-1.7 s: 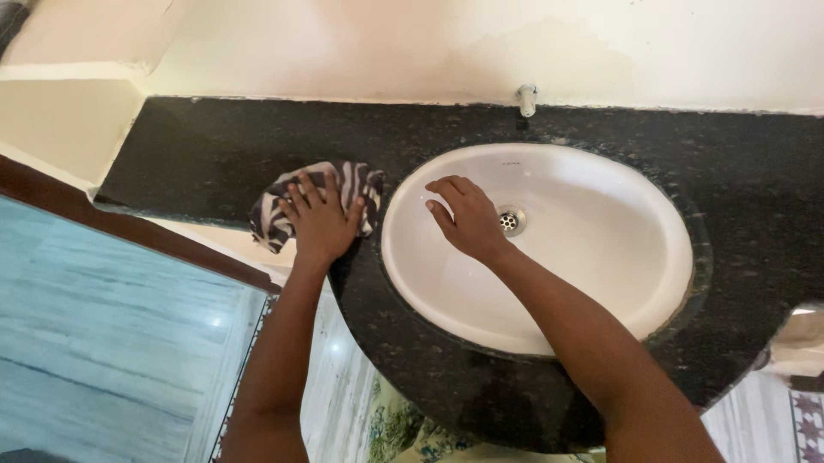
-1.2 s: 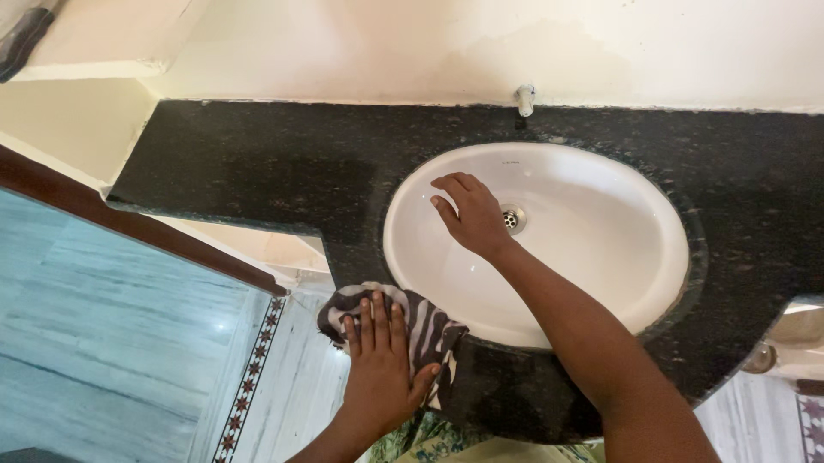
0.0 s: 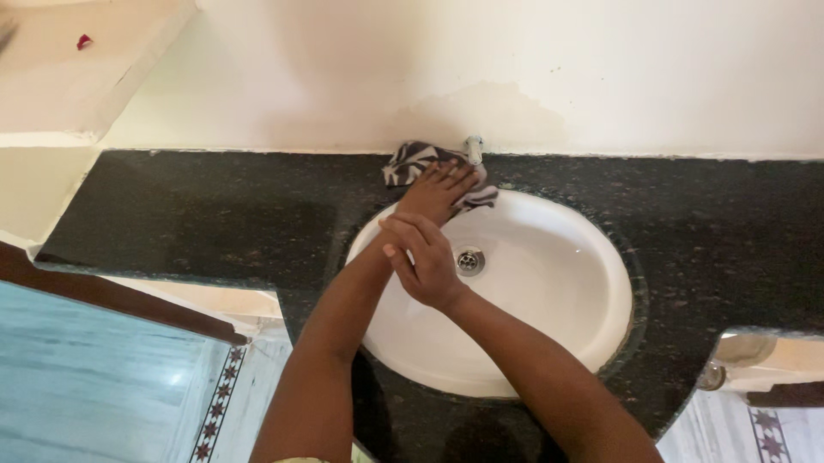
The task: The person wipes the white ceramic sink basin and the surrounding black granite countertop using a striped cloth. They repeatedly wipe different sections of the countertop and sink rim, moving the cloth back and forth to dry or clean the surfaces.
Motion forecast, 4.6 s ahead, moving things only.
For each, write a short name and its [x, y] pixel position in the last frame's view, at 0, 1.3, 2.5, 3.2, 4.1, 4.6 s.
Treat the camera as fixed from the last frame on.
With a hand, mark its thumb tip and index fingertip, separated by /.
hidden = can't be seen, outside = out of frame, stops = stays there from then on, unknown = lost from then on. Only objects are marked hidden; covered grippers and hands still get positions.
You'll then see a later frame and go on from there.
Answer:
striped cloth: [438, 175] [343, 182] [127, 225] [302, 247] [129, 228] [174, 242]
left hand: [465, 206]/[479, 172] [360, 187]/[358, 157] [160, 200]/[114, 212] [345, 273]/[334, 231] [151, 209]/[112, 223] [185, 227]/[133, 251]
right hand: [389, 245]/[385, 220] [383, 266]/[380, 249] [357, 378]/[338, 348] [355, 379]/[330, 343] [358, 373]/[339, 343] [357, 374]/[334, 339]

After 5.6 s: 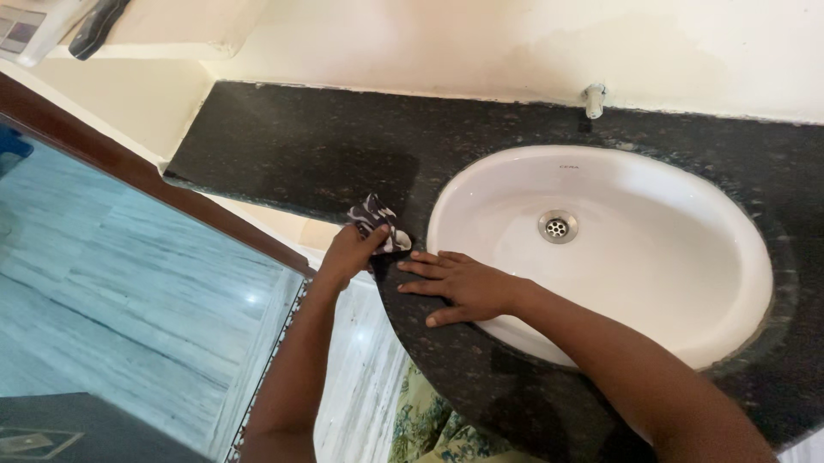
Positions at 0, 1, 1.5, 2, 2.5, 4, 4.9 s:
striped cloth: [376, 228] [405, 266] [418, 268] [390, 160] [384, 131] [492, 356] [395, 267]
left hand: [385, 229]/[380, 245] [417, 281]/[385, 246] [404, 282]/[393, 244] [389, 162]/[383, 133] [386, 130]/[381, 103] [485, 414]/[477, 366] [383, 259]/[378, 225]
right hand: [427, 327]/[402, 289] [423, 295]/[411, 263] [411, 314]/[402, 265] [391, 172]/[388, 148] [387, 139]/[383, 115] [495, 396]/[469, 358] [380, 296]/[381, 242]

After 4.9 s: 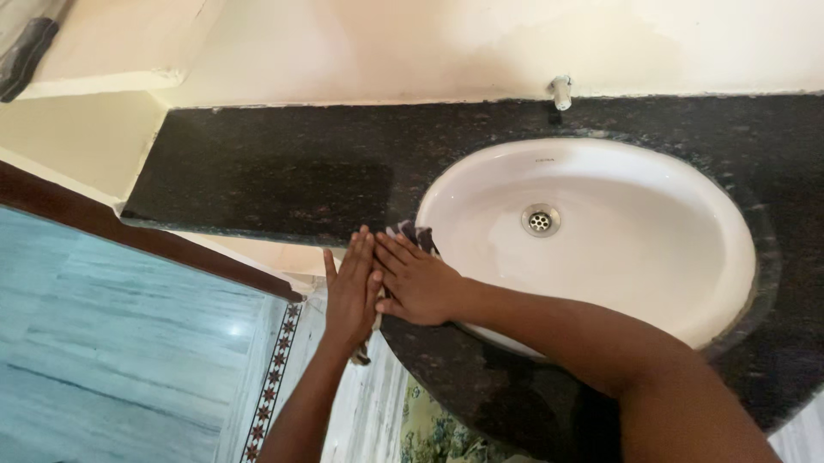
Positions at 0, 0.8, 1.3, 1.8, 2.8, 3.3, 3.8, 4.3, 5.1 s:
striped cloth: [389, 277] [412, 136] [513, 137] [619, 136] [716, 306] [541, 373] [401, 293] [356, 180] [467, 128]
left hand: [377, 270]/[368, 237] [404, 156]/[387, 128] [517, 170]/[490, 119] [641, 182]/[608, 117] [711, 381]/[709, 283] [530, 437]/[533, 337] [405, 314]/[409, 266] [362, 178]/[359, 148] [489, 159]/[456, 116]
right hand: [376, 307]/[371, 253] [411, 158]/[407, 126] [523, 166]/[513, 126] [627, 165]/[618, 124] [706, 348]/[731, 291] outside/[527, 402] [393, 396]/[382, 333] [353, 237]/[345, 212] [486, 157]/[475, 140]

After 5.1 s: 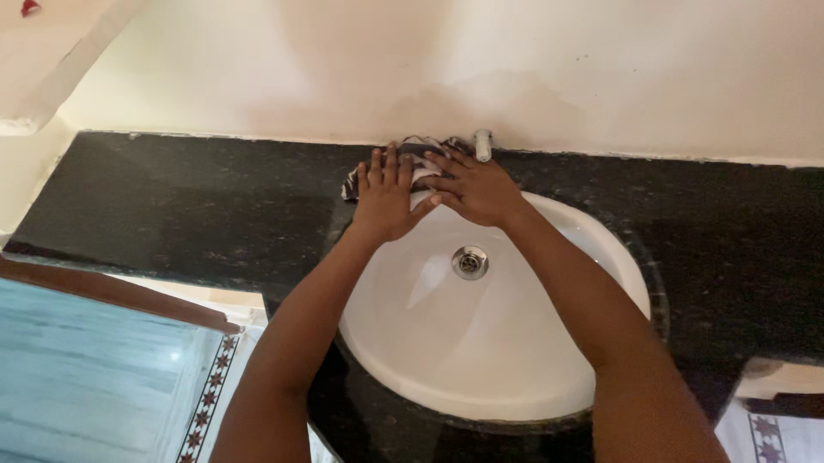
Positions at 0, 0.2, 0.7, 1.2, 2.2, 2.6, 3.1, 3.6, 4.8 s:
striped cloth: [415, 168] [466, 172] [596, 176] [669, 204] [549, 456] outside [687, 335] [618, 182] [814, 276]
left hand: [437, 201]/[404, 154] [493, 216]/[457, 158] [628, 221]/[592, 161] [705, 269]/[672, 193] outside/[552, 461] outside [711, 416]/[696, 319] [656, 216]/[623, 156] outside
right hand: [433, 199]/[423, 181] [490, 202]/[477, 184] [618, 203]/[603, 185] [689, 241]/[678, 214] outside outside [706, 368]/[706, 324] [643, 215]/[641, 174] outside

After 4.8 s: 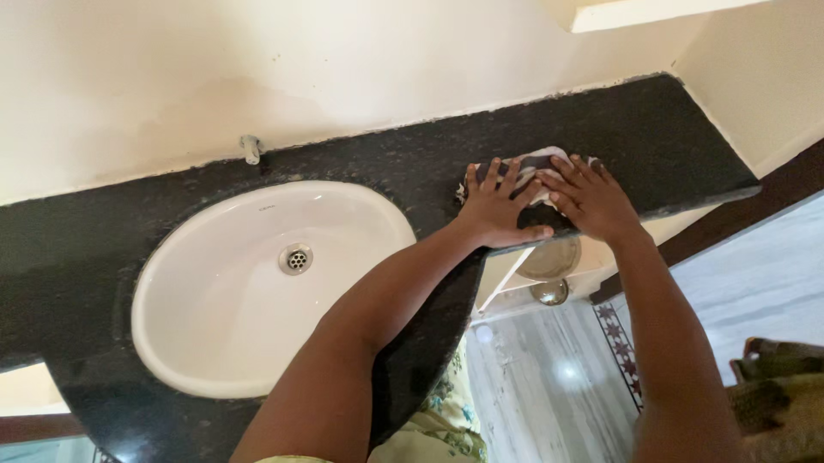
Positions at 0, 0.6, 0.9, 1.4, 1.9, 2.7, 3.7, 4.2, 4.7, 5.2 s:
striped cloth: [536, 184] [547, 221] [627, 189] [670, 119] [672, 124] [475, 188] hidden hidden [655, 240] [585, 219]
left hand: [549, 235]/[539, 179] [494, 323]/[487, 243] [490, 321]/[475, 248] [500, 322]/[481, 255] [495, 322]/[482, 261] [490, 322]/[470, 251] [495, 308]/[479, 253] [485, 306]/[471, 251] [493, 311]/[482, 253] [490, 303]/[479, 243]
right hand: [553, 197]/[544, 172] [496, 246]/[486, 221] [594, 198]/[585, 181] [660, 138]/[666, 122] [602, 104]/[628, 89] [432, 214]/[420, 187] unknown

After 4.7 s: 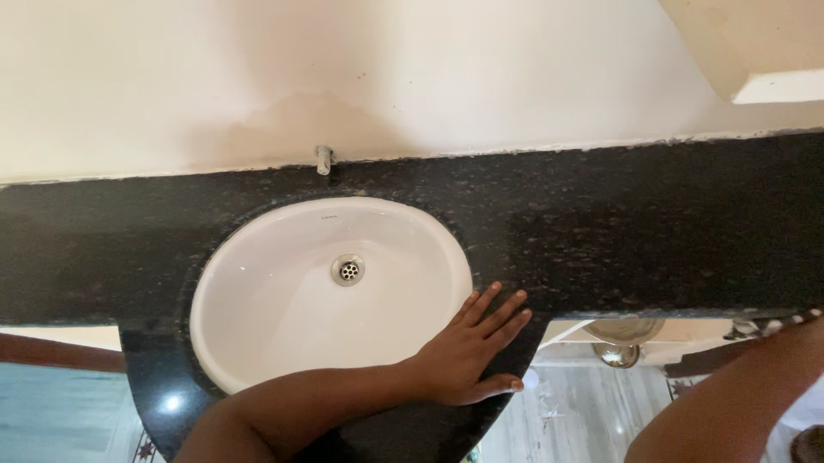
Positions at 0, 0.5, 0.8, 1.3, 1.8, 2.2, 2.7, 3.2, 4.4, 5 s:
striped cloth: [770, 325] [672, 286] [623, 290] [543, 322] [512, 377] [490, 406] [519, 316] [687, 210] [464, 210] [296, 203]
left hand: [520, 387]/[524, 312] [518, 378]/[523, 302] [513, 374]/[515, 298] [512, 353]/[504, 281] [495, 348]/[489, 283] [423, 365]/[421, 299] [418, 366]/[423, 304] [436, 407]/[442, 333] [364, 367]/[368, 305] [237, 265]/[249, 236]
right hand: outside [635, 282]/[694, 293] [568, 286]/[636, 285] [516, 342]/[556, 311] [480, 393]/[528, 367] [457, 418]/[503, 392] [473, 314]/[507, 280] [629, 188]/[647, 161] [390, 191]/[430, 156] [227, 224]/[253, 185]

